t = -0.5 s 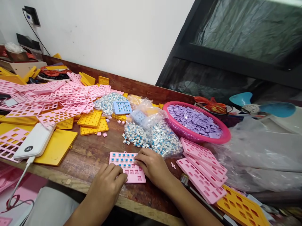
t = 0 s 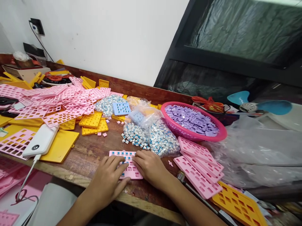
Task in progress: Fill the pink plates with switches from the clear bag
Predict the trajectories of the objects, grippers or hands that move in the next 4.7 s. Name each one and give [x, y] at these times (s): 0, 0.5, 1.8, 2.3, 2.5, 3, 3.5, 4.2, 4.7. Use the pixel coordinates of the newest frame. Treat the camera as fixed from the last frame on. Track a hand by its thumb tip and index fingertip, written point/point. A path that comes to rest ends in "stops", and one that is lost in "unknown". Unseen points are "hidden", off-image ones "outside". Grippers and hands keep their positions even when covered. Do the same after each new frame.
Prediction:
left hand: [128, 176]/[130, 166] [134, 180]/[134, 160] [130, 170]/[126, 169] [127, 167]/[125, 168] [126, 167]/[126, 172] [127, 167]/[127, 170] [126, 166]/[126, 169] [126, 169]/[124, 173] [124, 142]/[124, 144]
right hand: [134, 161]/[133, 163] [141, 148]/[137, 145] [142, 155]/[145, 154] [135, 161]/[136, 159] [139, 161]/[136, 160] [139, 158]/[138, 160] [138, 159]/[136, 159] [138, 160]/[137, 163] [139, 151]/[137, 151]

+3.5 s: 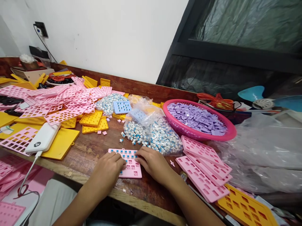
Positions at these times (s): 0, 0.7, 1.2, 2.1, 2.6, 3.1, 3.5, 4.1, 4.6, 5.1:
left hand: [124, 165]/[124, 168] [124, 168]/[122, 171] [123, 140]/[123, 142] [129, 169]/[133, 172] [126, 166]/[129, 169] [128, 167]/[131, 169] [128, 167]/[130, 170] [126, 166]/[129, 168] [125, 166]/[127, 167] [135, 148]/[136, 151]
right hand: [137, 158]/[135, 158] [136, 159]/[136, 162] [138, 150]/[136, 149] [137, 147]/[134, 146] [129, 163]/[124, 164] [130, 163]/[125, 163] [147, 147]/[144, 145] [144, 146]/[141, 146] [131, 168]/[132, 165] [133, 167]/[132, 168]

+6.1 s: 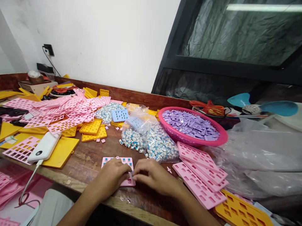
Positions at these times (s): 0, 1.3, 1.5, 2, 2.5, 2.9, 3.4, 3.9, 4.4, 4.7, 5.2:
pink switch plate: [118, 171] [115, 170] [115, 169] [101, 162] [93, 159] [86, 156] stops
pink switch plate: [197, 156] [197, 156] [197, 156] [197, 156] [193, 159] [129, 180] stops
left hand: [128, 173]/[130, 175] [116, 185]/[119, 157] [112, 185]/[116, 157] [111, 167]/[110, 150] [101, 158]/[102, 145] [95, 156]/[96, 144] [119, 144]/[122, 143] [121, 153]/[124, 156] [116, 164]/[123, 165] [115, 163]/[122, 163] [113, 163]/[118, 162]
right hand: [134, 174]/[133, 177] [128, 178]/[133, 176] [128, 174]/[133, 173] [171, 154]/[170, 151] [192, 166]/[187, 156] [138, 175]/[135, 167] [149, 160]/[148, 160] [140, 160]/[136, 161] [129, 168]/[127, 162] [128, 168]/[123, 165] [126, 167]/[122, 165]

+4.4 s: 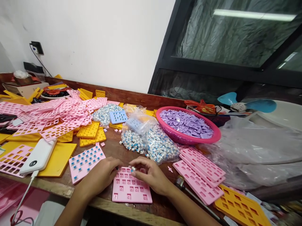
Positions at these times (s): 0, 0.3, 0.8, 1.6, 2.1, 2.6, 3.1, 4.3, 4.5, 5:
left hand: [119, 169]/[126, 169] [117, 168]/[125, 168] [115, 168]/[120, 167] [116, 171]/[123, 168] [122, 144]/[121, 141] [120, 158]/[126, 155] [119, 173]/[125, 177] [123, 157]/[123, 155] [132, 140]/[129, 135] [132, 137]/[133, 130]
right hand: [133, 172]/[130, 167] [131, 173]/[127, 169] [129, 171]/[125, 169] [124, 172]/[122, 172] [148, 156]/[147, 156] [139, 166]/[132, 163] [126, 171]/[130, 170] [140, 158]/[139, 156] [148, 152]/[147, 142] [151, 150]/[145, 151]

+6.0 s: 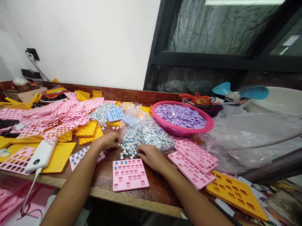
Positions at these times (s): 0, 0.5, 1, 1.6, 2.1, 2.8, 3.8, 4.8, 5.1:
left hand: [117, 147]/[119, 145] [121, 163]/[127, 167] [119, 167]/[123, 170] [119, 167]/[123, 169] [120, 164]/[123, 164] [117, 158]/[122, 158] [123, 161]/[125, 163] [127, 165]/[125, 168] [126, 165]/[128, 167]
right hand: [140, 154]/[137, 154] [134, 162]/[128, 164] [131, 161]/[128, 161] [137, 154]/[132, 155] [138, 154]/[135, 154] [133, 162]/[131, 161] [134, 159]/[133, 161] [138, 158]/[139, 159] [138, 160]/[141, 161]

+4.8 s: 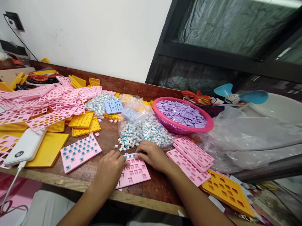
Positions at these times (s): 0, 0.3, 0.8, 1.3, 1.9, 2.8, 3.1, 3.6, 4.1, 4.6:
pink switch plate: [131, 171] [131, 171] [131, 171] [126, 177] stops
left hand: [125, 161]/[123, 163] [125, 161]/[126, 163] [126, 161]/[125, 163] [115, 156]/[123, 152] [116, 153]/[123, 149] [119, 157]/[124, 160] [115, 156]/[120, 160] [110, 155]/[114, 157] [108, 155]/[115, 154] [109, 161]/[116, 156]
right hand: [137, 154]/[138, 155] [137, 156]/[139, 157] [139, 156]/[138, 157] [149, 152]/[144, 149] [139, 153]/[135, 152] [126, 170]/[125, 168] [126, 168]/[125, 166] [127, 165]/[125, 167] [127, 152]/[122, 150] [130, 155]/[129, 156]

